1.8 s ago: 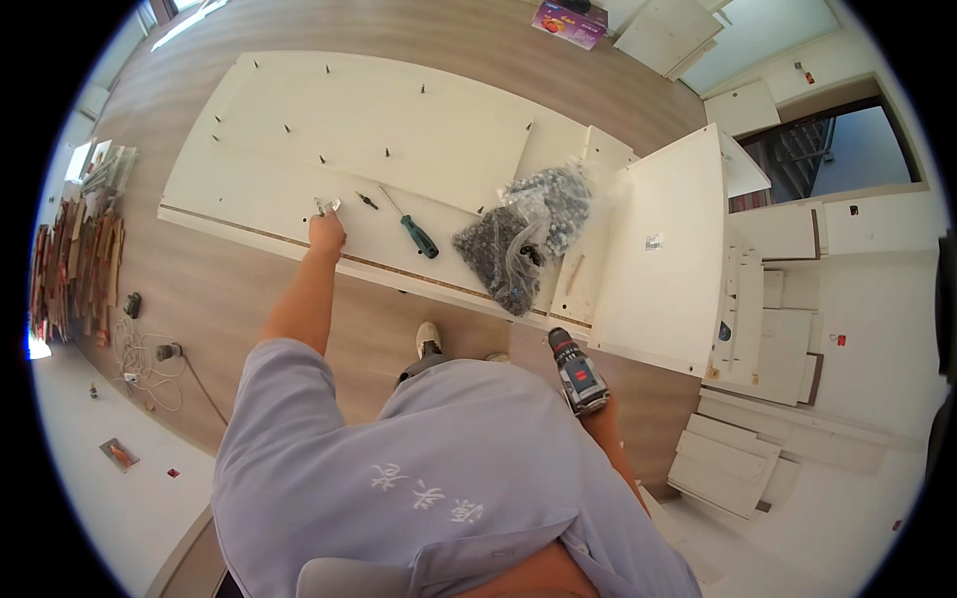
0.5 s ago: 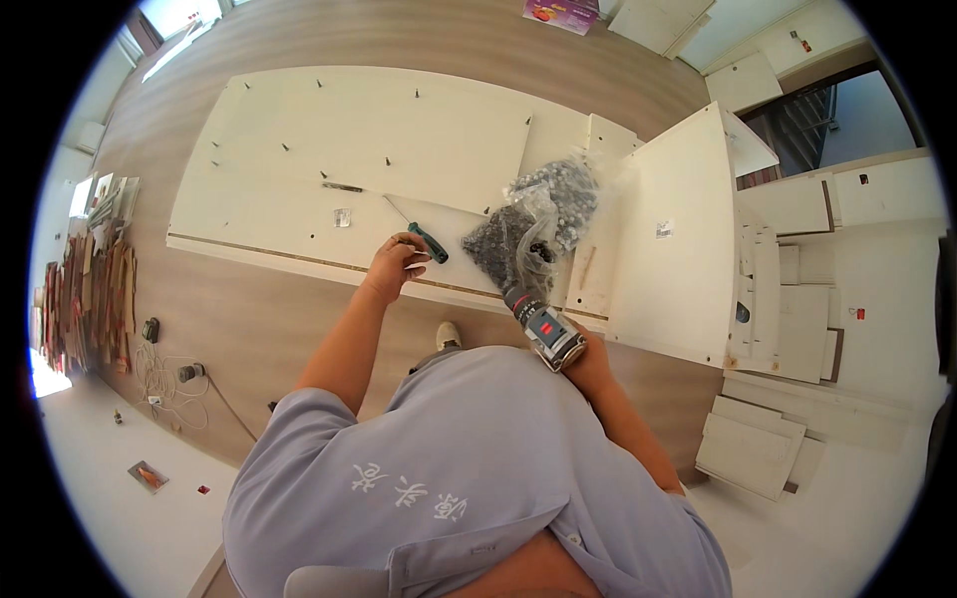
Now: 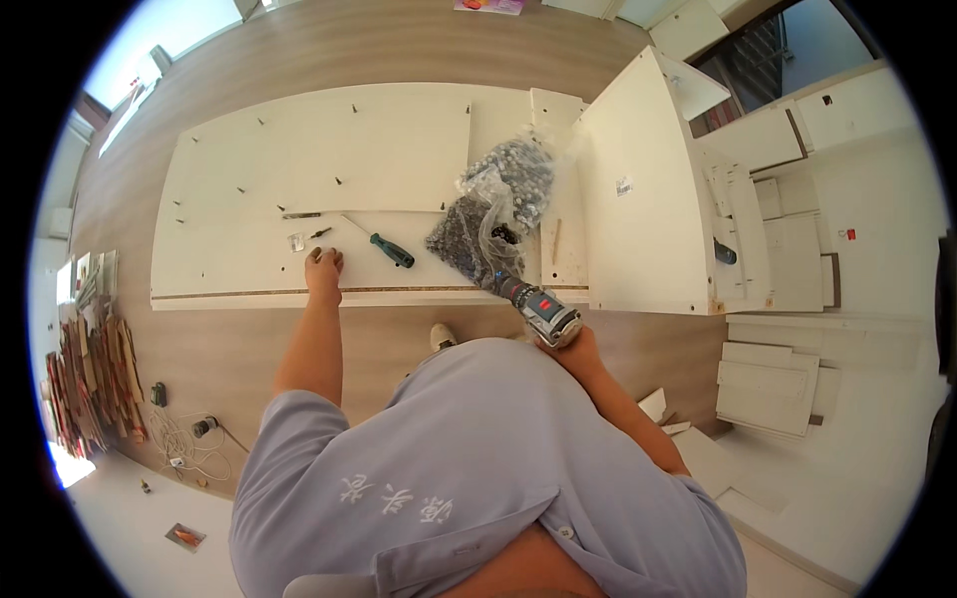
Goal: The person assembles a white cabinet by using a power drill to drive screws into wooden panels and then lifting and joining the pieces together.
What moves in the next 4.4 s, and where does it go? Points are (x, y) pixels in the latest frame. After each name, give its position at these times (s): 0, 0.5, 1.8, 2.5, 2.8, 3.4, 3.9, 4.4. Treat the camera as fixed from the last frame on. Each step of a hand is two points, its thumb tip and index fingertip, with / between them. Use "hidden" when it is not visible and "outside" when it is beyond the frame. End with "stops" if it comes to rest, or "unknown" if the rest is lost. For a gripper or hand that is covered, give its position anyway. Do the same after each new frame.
black and red cordless drill: (541, 311) (595, 372) (678, 344) (701, 336) (707, 304) (681, 280) (780, 256) (599, 227)
left hand: (330, 250)/(323, 247) (350, 251)/(344, 243) (697, 327)/(702, 289) (749, 322)/(752, 292) (729, 314)/(729, 286) (742, 311)/(756, 303) (771, 342)/(773, 321) (582, 215)/(579, 201)
right hand: (535, 341)/(546, 322) (590, 395)/(598, 384) (683, 360)/(684, 347) (705, 357)/(703, 348) (715, 319)/(718, 296) (699, 291)/(694, 269) (770, 282)/(783, 260) (725, 274)/(737, 243)

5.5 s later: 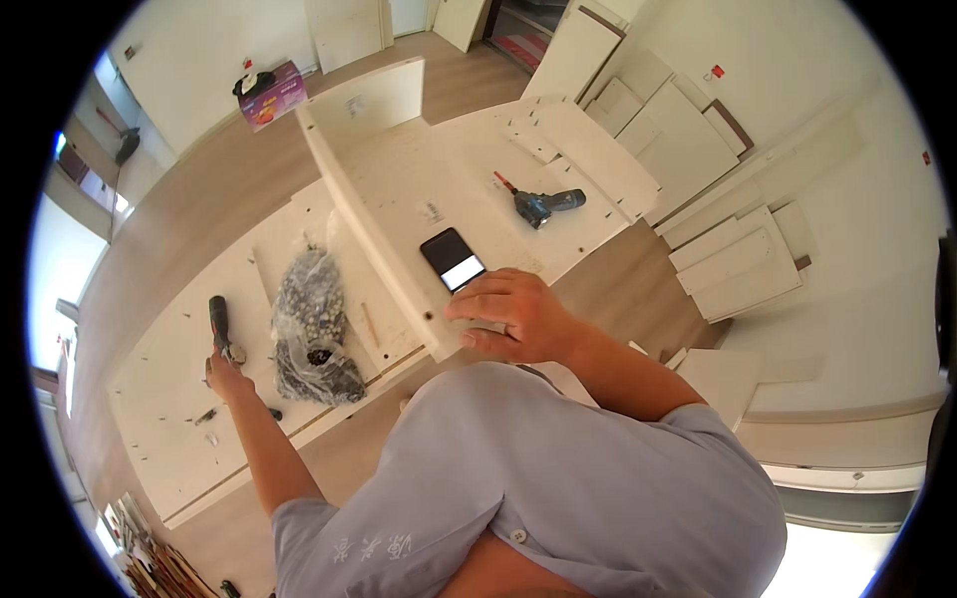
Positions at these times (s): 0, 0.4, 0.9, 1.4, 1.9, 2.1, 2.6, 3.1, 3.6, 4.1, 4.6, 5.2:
white panel with connector bolts: (601, 157) (601, 157) (625, 162) (626, 165) (651, 168) (677, 134) (575, 14) outside (433, 14) (436, 20) (480, 132) (478, 196)
left hand: (216, 349)/(218, 345) (297, 294)/(288, 279) (408, 297)/(381, 264) (398, 293)/(378, 267) (394, 281)/(376, 257) (417, 244)/(395, 222) (450, 61)/(428, 43) (391, 17)/outside (319, 75)/(310, 61) (329, 75)/(319, 65) (352, 182)/(370, 122) (345, 161)/(354, 102)
right hand: (473, 332)/(462, 310) (636, 206)/(629, 203) (626, 220)/(623, 225) (626, 233)/(623, 236) (653, 215)/(647, 213) (680, 202)/(672, 190) (644, 137)/(635, 105) (607, 15)/outside (514, 23)/(519, 6) (525, 27)/(516, 11) (543, 123)/(514, 99) (544, 175)/(509, 165)

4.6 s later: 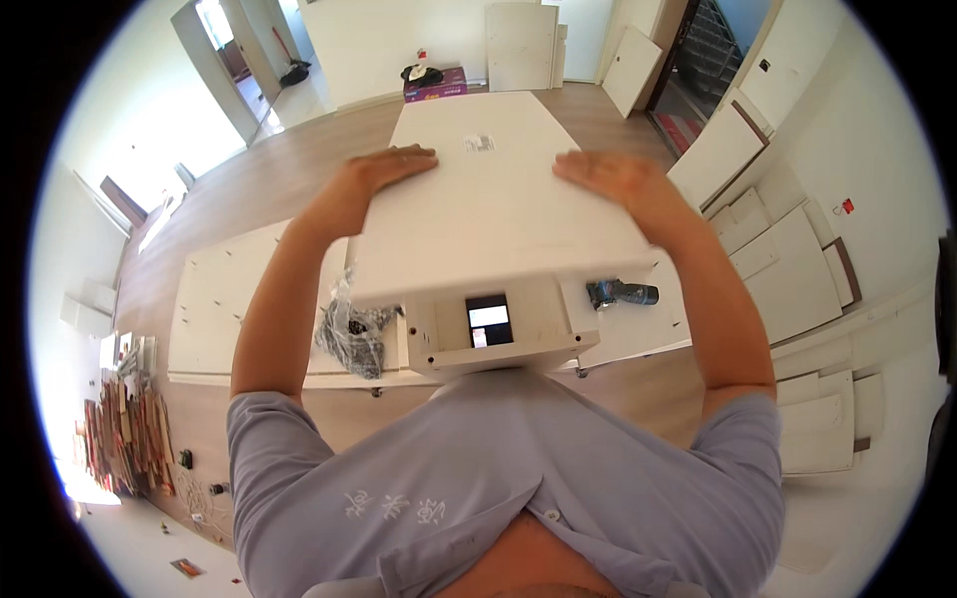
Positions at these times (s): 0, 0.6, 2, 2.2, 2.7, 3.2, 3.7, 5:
white panel with connector bolts: (490, 194) (489, 249) (495, 240) (508, 234) (522, 220) stops
black smartphone: (489, 320) (489, 320) (489, 320) (489, 320) (489, 320) (489, 320) (487, 344) (691, 303)
left hand: (405, 203)/(432, 160) (395, 186)/(415, 140) (460, 161)/(435, 129) (454, 168)/(433, 136) (395, 149)/(366, 177) (384, 249)/(366, 275) (372, 254)/(363, 284) (378, 253)/(364, 276)
right hand: (589, 202)/(560, 171) (586, 255)/(550, 234) (524, 311)/(507, 264) (537, 304)/(521, 283) (578, 344)/(561, 331) (565, 323)/(567, 295) (480, 339)/(462, 298) (684, 321)/(704, 305)

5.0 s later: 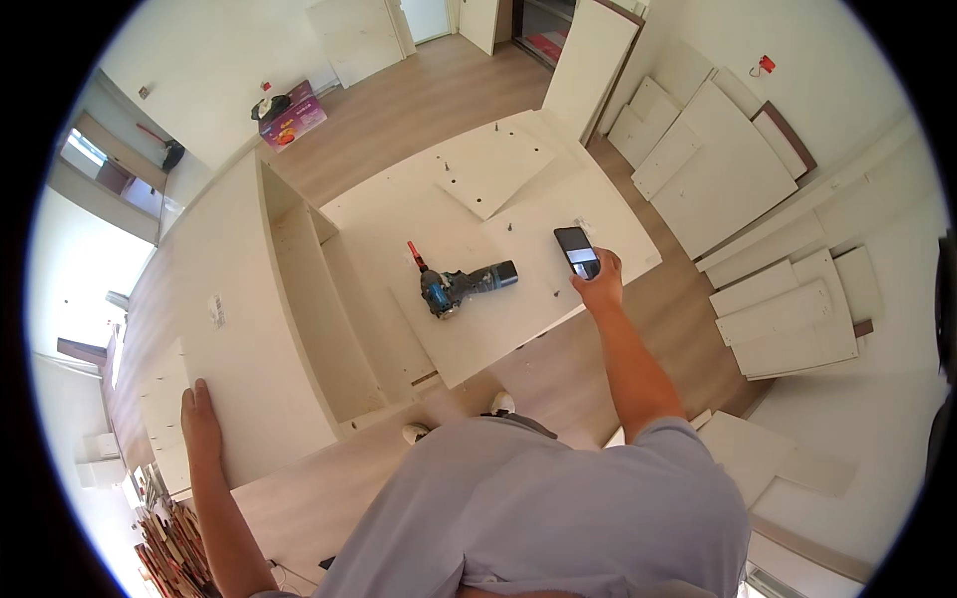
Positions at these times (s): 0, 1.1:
right hand: (574, 279)/(596, 250) (577, 294)/(584, 272)

